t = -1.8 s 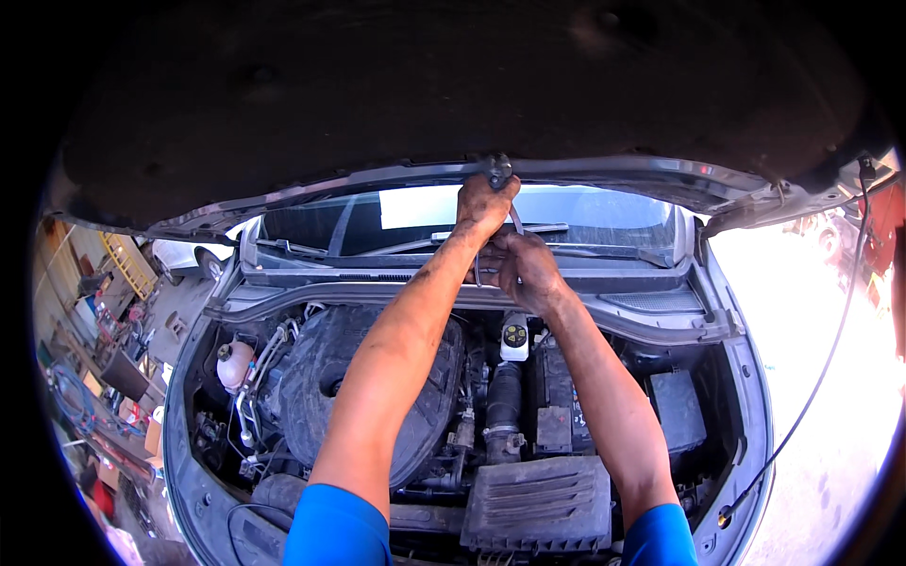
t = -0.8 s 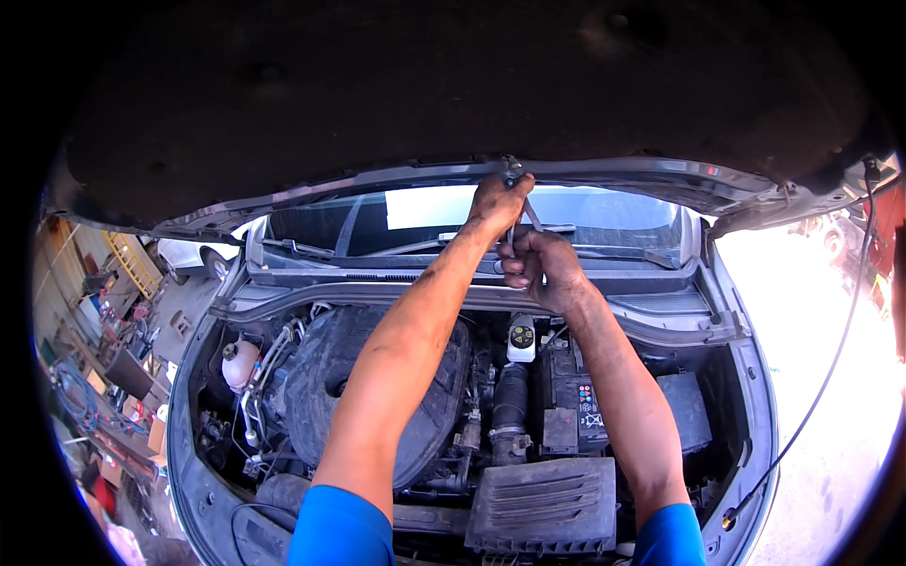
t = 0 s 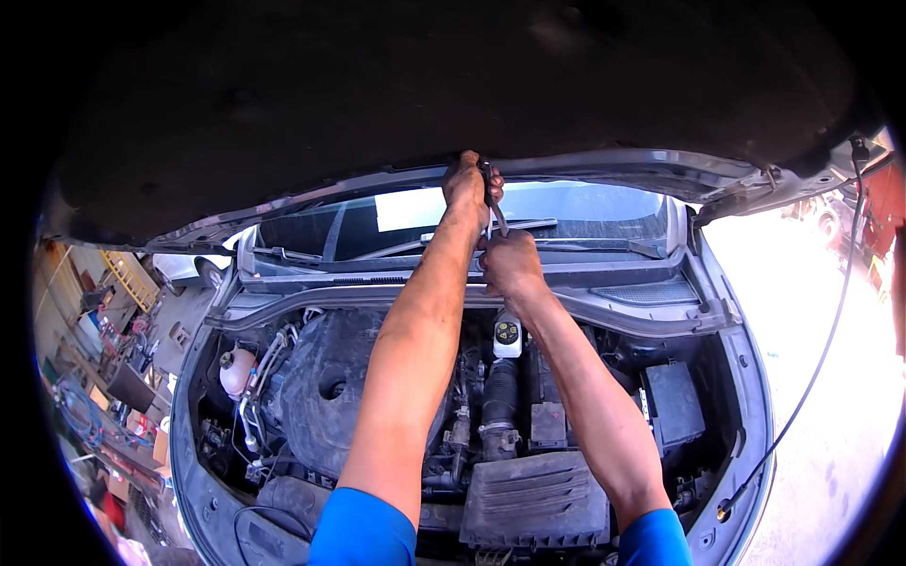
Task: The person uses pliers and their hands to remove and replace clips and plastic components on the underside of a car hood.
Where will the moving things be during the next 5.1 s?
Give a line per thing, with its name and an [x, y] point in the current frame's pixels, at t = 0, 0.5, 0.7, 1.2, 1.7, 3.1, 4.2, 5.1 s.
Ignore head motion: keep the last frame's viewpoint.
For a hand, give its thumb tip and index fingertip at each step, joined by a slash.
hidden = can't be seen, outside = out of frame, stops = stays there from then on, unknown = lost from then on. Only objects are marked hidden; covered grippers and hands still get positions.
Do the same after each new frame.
silver slip-joint pliers: [493, 202] [490, 211] [484, 219] [484, 219] [508, 299] outside outside [368, 238]
left hand: [473, 151]/[482, 164] [474, 151]/[482, 166] [473, 154]/[479, 166] [471, 156]/[480, 170] [466, 240]/[494, 239] outside/[257, 564] [195, 491]/[203, 497] [264, 223]/[271, 228]
right hand: [488, 241]/[481, 249] [483, 248]/[481, 256] [468, 248]/[460, 259] [473, 253]/[476, 261] [521, 372]/[505, 367] outside outside [373, 258]/[370, 275]

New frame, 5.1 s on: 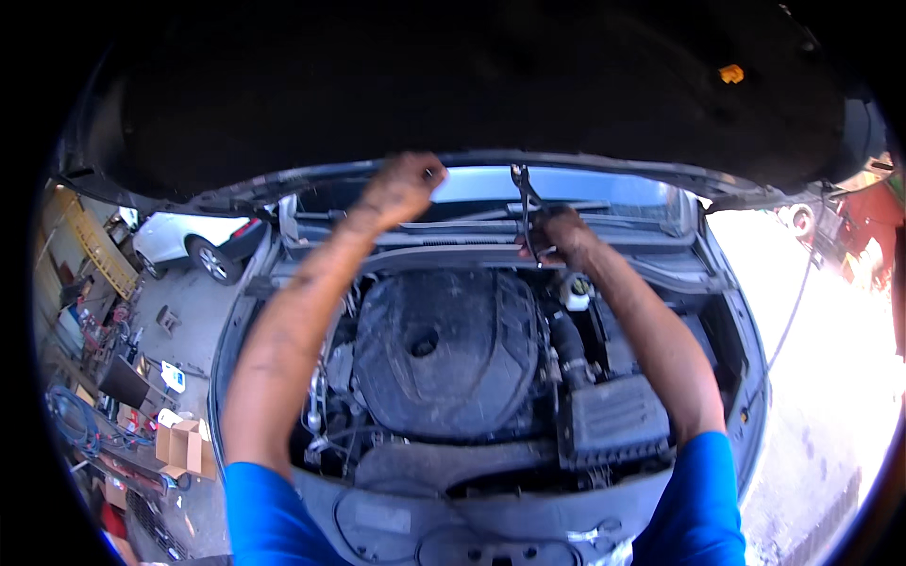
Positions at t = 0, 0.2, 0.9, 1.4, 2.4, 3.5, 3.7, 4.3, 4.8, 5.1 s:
silver slip-joint pliers: [527, 202] [505, 197] [497, 178] [492, 160] [503, 172] [497, 179] [503, 181] [500, 178] [493, 177] [501, 197]
left hand: [446, 175]/[434, 181] [491, 179]/[484, 189] [503, 161]/[508, 176] [503, 158]/[498, 169] [507, 162]/[493, 175] [501, 166]/[492, 177] [506, 164]/[497, 175] [503, 162]/[496, 171] [499, 164]/[491, 171] [505, 177]/[493, 186]
right hand: [533, 218]/[524, 231] [513, 212]/[505, 221] [498, 198]/[492, 212] [494, 200]/[484, 204] [512, 211]/[491, 201] [508, 219]/[493, 203] [514, 212]/[495, 199] [513, 207]/[499, 203] [501, 211]/[495, 209] [506, 225]/[500, 222]

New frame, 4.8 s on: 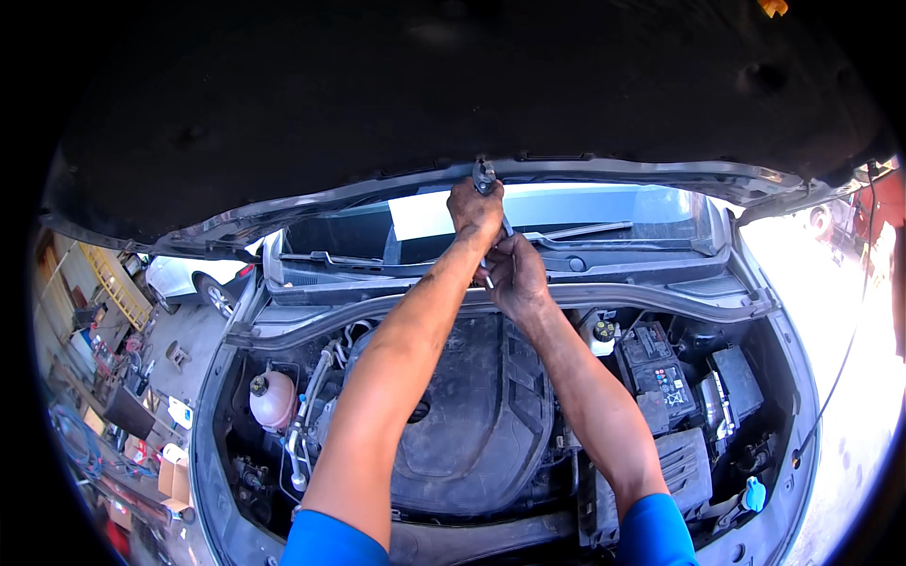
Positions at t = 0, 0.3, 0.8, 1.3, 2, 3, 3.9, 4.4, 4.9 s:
silver slip-joint pliers: [490, 195] [499, 220] [318, 552] outside outside hidden hidden hidden hidden
small black-handled scissors: hidden hidden outside outside [655, 547] [495, 161] [452, 159] [447, 162] [467, 151]
left hand: [500, 179]/[491, 190] [506, 194]/[493, 208] [334, 555]/[319, 550] outside outside/[501, 565] [527, 499]/[523, 498] [535, 503]/[528, 503] [530, 495]/[523, 497] [531, 494]/[525, 496]
right hand: [504, 240]/[495, 238] [508, 258]/[499, 255] outside/[658, 565] outside [656, 548]/[653, 527] [518, 153]/[539, 149] [501, 134]/[505, 128] [495, 140]/[497, 131] [493, 130]/[522, 132]

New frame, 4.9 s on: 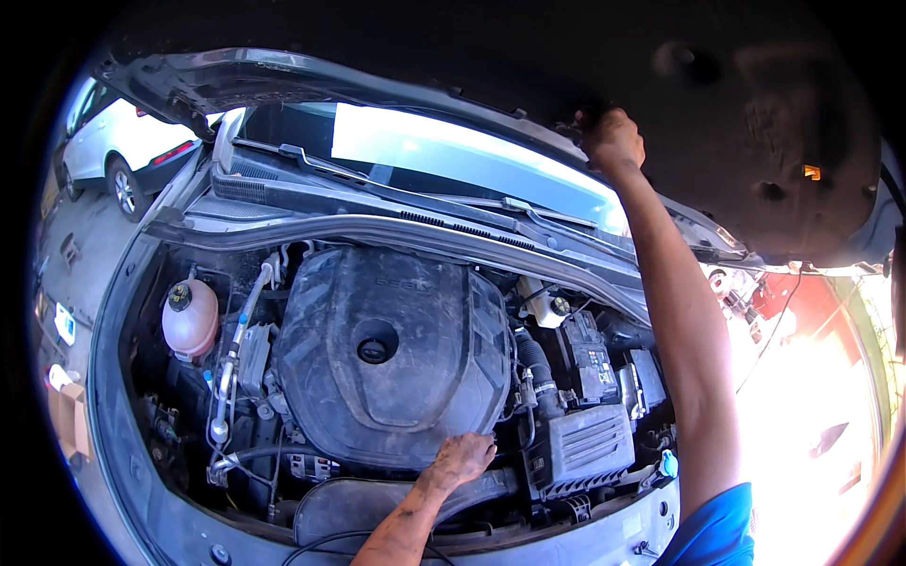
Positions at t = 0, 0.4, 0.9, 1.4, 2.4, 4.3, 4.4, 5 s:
right hand: [582, 115]/[594, 127] [583, 127]/[590, 126] [573, 123]/[571, 116] [559, 130]/[562, 148] [592, 145]/[602, 144] [591, 127]/[586, 126] [580, 127]/[574, 125] [578, 147]/[575, 141]

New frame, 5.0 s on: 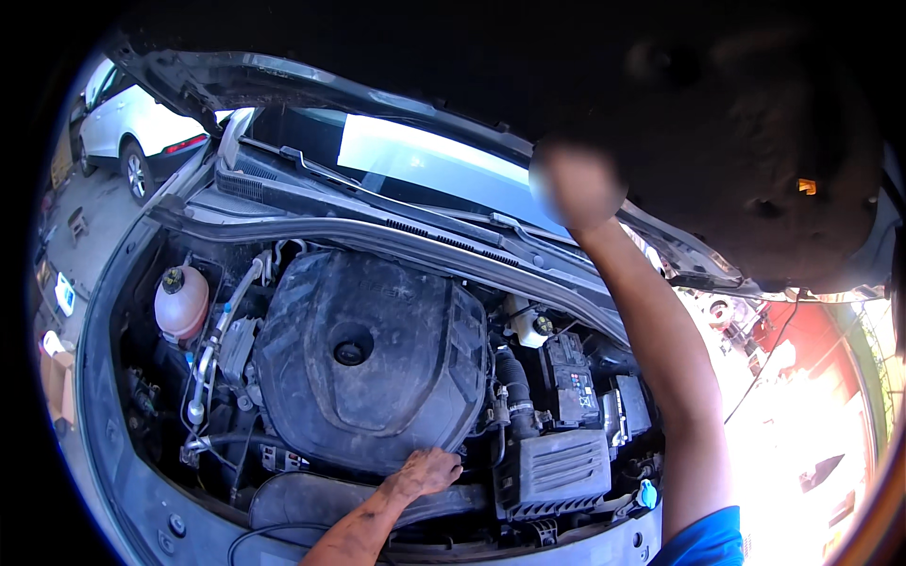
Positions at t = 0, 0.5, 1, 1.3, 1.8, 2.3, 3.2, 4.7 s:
right hand: [560, 160]/[557, 155] [562, 139]/[562, 139] [538, 125]/[538, 124] [543, 123]/[559, 131] [545, 126]/[560, 143] [551, 137]/[569, 142] [542, 169]/[552, 163] [556, 134]/[560, 135]

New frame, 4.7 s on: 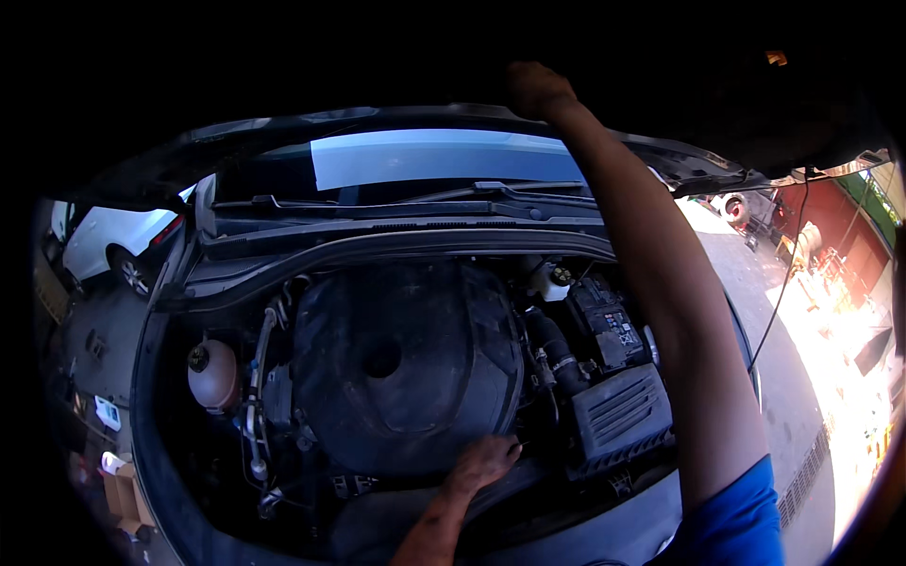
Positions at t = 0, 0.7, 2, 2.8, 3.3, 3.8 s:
small black-handled scissors: hidden [511, 89] hidden [693, 372] [745, 518] [693, 565]
left hand: [520, 449]/[511, 451] [524, 447]/[515, 451] [527, 447]/[518, 449] [510, 433]/[500, 436] outside outside
right hand: [498, 84]/[503, 83] [510, 89]/[520, 96] [520, 115]/[513, 111] [654, 366]/[663, 370] [699, 540]/[704, 521] [669, 548]/[685, 526]

